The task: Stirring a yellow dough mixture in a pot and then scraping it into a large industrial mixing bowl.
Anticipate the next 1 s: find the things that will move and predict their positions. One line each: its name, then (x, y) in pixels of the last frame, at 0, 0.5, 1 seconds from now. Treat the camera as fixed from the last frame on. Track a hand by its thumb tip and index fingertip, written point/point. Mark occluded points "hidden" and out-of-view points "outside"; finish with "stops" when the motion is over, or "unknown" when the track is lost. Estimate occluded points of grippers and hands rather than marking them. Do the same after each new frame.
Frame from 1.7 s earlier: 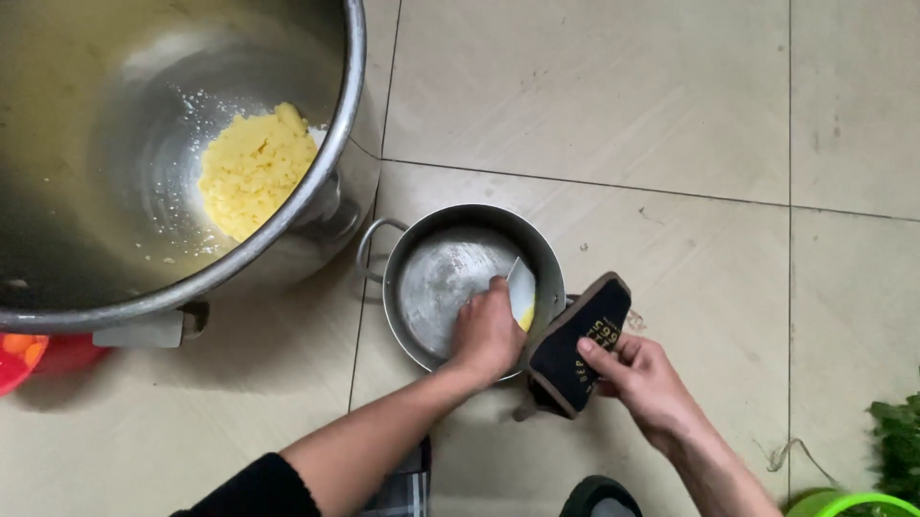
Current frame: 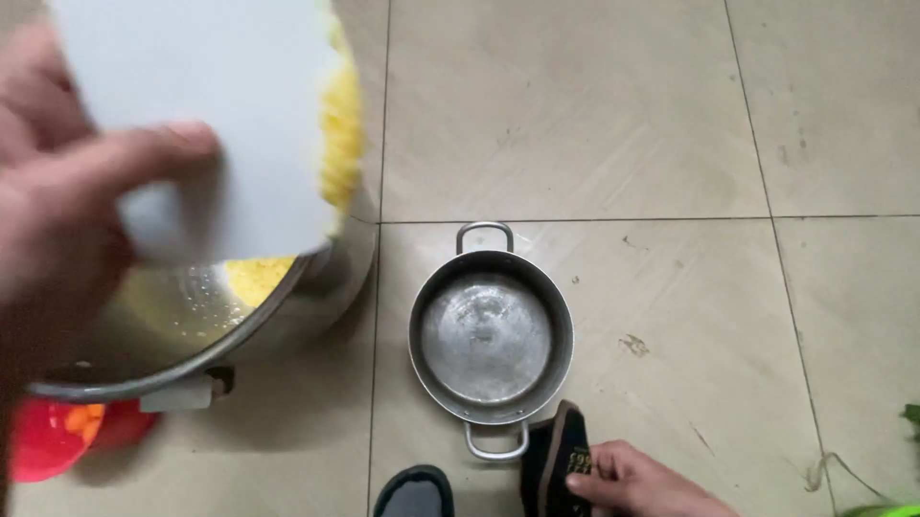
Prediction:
white plastic dough scraper: (208, 122) (221, 197) (195, 101)
black pot holder with yellow lettering: (558, 462) (562, 432) (566, 405)
left hand: (200, 135)/(164, 42) (209, 201)/(207, 182) (163, 131)/(184, 69)

